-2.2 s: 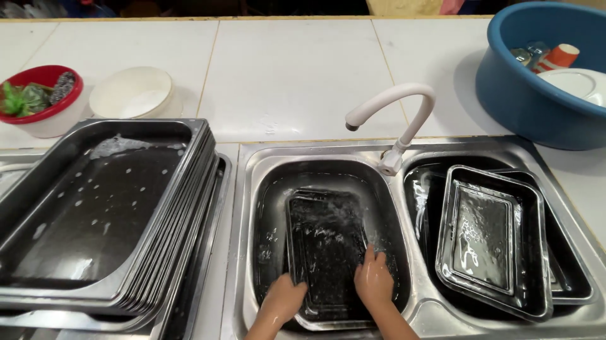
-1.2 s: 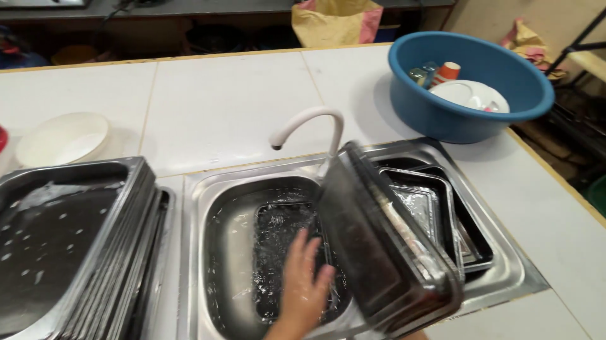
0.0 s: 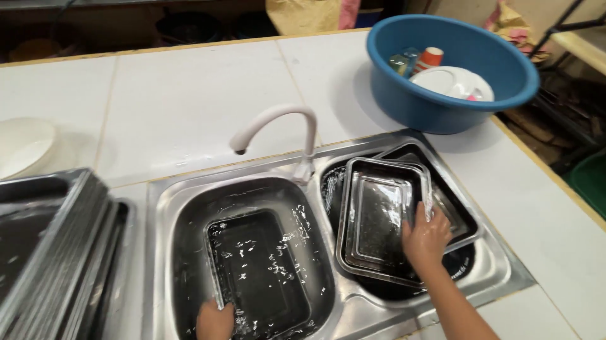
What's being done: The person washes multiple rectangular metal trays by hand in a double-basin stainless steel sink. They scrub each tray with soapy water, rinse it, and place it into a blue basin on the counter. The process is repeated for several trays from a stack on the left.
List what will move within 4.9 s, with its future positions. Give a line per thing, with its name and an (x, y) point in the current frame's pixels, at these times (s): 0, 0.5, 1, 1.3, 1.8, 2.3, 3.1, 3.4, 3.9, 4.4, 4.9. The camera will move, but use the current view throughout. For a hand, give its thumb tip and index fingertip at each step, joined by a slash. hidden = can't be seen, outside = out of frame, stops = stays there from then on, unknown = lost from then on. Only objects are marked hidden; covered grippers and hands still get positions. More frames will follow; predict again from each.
rectangular metal tray: (258, 274) (237, 281) (251, 273) (245, 272) (258, 271) (242, 263) (341, 233) (393, 234) (398, 227) (413, 228) (431, 212)
left hand: (230, 304)/(220, 302) (214, 307)/(214, 298) (227, 291)/(227, 283) (217, 294)/(201, 273) (229, 309)/(211, 280) (250, 307)/(249, 294) (265, 311)/(262, 309) (296, 276)/(296, 277) (349, 234)/(337, 230) (366, 244)/(355, 245) (391, 249)/(384, 243)
right hand: (402, 223)/(422, 204) (263, 284)/(267, 254) (250, 268)/(253, 246) (278, 263)/(291, 237) (296, 267)/(304, 241) (278, 258)/(273, 230) (377, 239)/(384, 213) (426, 238)/(437, 220) (425, 233)/(431, 222) (438, 227)/(436, 214) (449, 196)/(444, 181)

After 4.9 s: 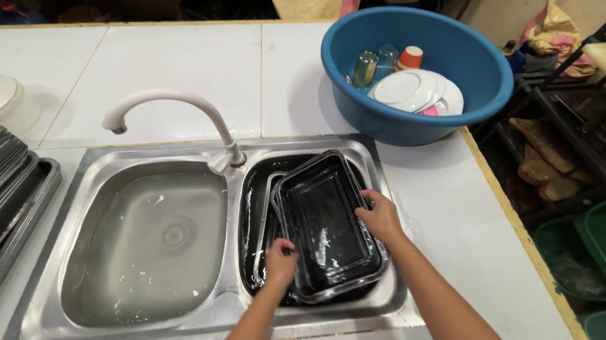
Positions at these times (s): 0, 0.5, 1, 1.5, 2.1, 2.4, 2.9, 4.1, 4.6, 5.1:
rectangular metal tray: (327, 225) (317, 224) (305, 224) (305, 227) (312, 234) (311, 237) (307, 233) (310, 237) (308, 238) (319, 235)
left hand: (296, 255)/(292, 247) (278, 237)/(270, 229) (272, 233)/(263, 219) (278, 236)/(266, 223) (278, 247)/(268, 235) (278, 254)/(266, 242) (275, 239)/(267, 241) (277, 240)/(270, 236) (286, 245)/(272, 234) (290, 261)/(281, 252)
right hand: (358, 212)/(362, 196) (353, 227)/(358, 213) (329, 245)/(348, 228) (333, 237)/(349, 216) (346, 246)/(361, 222) (346, 246)/(360, 220) (342, 251)/(353, 227) (303, 220)/(310, 201) (301, 212)/(310, 194) (297, 202)/(306, 185)

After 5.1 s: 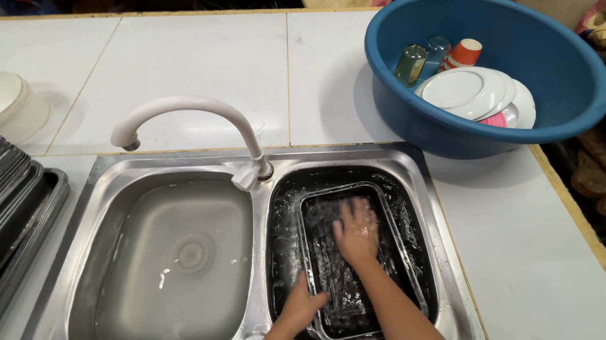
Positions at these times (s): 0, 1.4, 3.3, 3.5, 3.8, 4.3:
rectangular metal tray: (358, 263) (363, 279) (479, 85) (479, 87) (519, 159) (519, 159)
blue plastic basin: (483, 76) (483, 76) (483, 76) (483, 76) (483, 76) (504, 84)
left hand: (324, 292)/(313, 278) (297, 276)/(305, 280) unknown
right hand: (333, 224)/(343, 202) outside/(361, 339) (538, 84)/(527, 86) (533, 95)/(528, 95) (522, 105)/(533, 103) (525, 135)/(531, 155)

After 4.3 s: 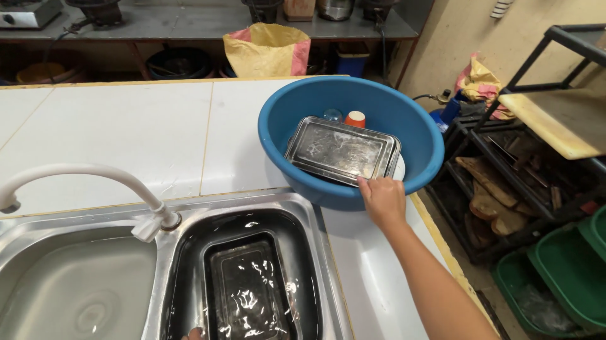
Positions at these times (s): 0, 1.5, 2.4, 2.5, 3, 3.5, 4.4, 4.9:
rectangular metal tray: hidden (243, 301) (239, 301) (240, 301) (263, 293) (263, 297) (225, 291) (264, 249)
rectangular metal tray: hidden hidden hidden hidden hidden hidden (217, 324) (244, 324)
blue plastic basin: (350, 142) (369, 186) stops
right hand: (358, 180)/(369, 194) (259, 323)/(274, 293) (268, 303)/(288, 279) (269, 303)/(286, 278) (252, 307)/(263, 279) (238, 293)/(247, 266) (257, 304)/(260, 302) (342, 248)/(338, 255)

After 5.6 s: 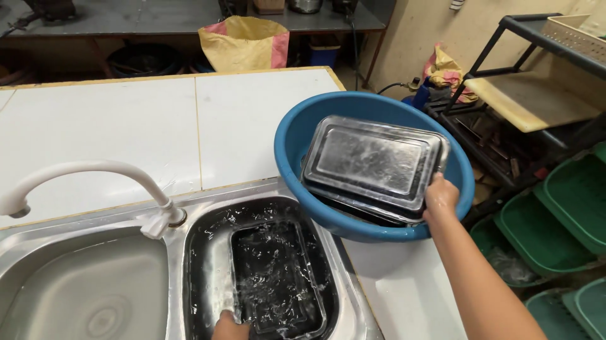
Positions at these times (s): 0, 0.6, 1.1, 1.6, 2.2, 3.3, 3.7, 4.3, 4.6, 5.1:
rectangular metal tray: (374, 163) (363, 175) (368, 182) (368, 182) (368, 182) (368, 182) (368, 182) (368, 182) (368, 182) hidden
rectangular metal tray: (275, 281) (267, 278) (254, 289) (252, 290) (255, 291) (252, 306) (272, 274) (397, 156) (381, 163) (369, 172)
smooth-bottomed metal tray: hidden hidden hidden hidden hidden outside outside (258, 299) (266, 294) (270, 285)
left hand: (248, 322)/(231, 314) (246, 319)/(234, 319) (237, 318)/(227, 312) (228, 325)/(221, 317) outside/(219, 332) (213, 301)/(223, 305) (214, 302)/(217, 302) (230, 332)/(223, 321) (239, 332)/(220, 323) (236, 330)/(221, 321)
right hand: (439, 172)/(426, 177) (409, 175)/(425, 191) (348, 219)/(348, 202) (270, 295)/(278, 272) (250, 285)/(256, 261) (273, 336)/(272, 325) (334, 259)/(334, 259) (466, 182)/(452, 175) (443, 173)/(431, 172) (404, 177)/(427, 185)

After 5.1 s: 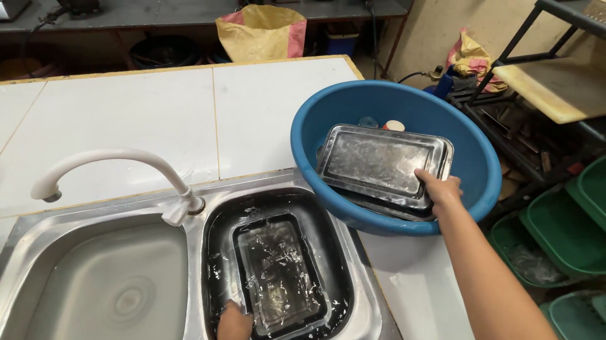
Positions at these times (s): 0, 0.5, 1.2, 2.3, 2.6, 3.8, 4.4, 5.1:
rectangular metal tray: (383, 165) (381, 169) (375, 178) stops
smooth-bottomed metal tray: (280, 276) (276, 276) (186, 278) (242, 278) (249, 283) (213, 319) (329, 208) (391, 156)
rectangular metal tray: hidden hidden (220, 258) hidden hidden (276, 290) (284, 280) (279, 278)
left hand: (248, 317)/(234, 308) (251, 310)/(240, 308) (230, 284)/(223, 273) (237, 295)/(231, 290) (239, 294)/(232, 291) (246, 321)/(233, 311) (256, 315)/(243, 311) (250, 308)/(242, 308)
right hand: (419, 170)/(444, 179) (404, 178)/(424, 157) (277, 296)/(282, 270) (256, 300)/(266, 268) outside/(267, 323) (319, 253)/(319, 253) (424, 206)/(406, 212) (458, 169)/(446, 170)

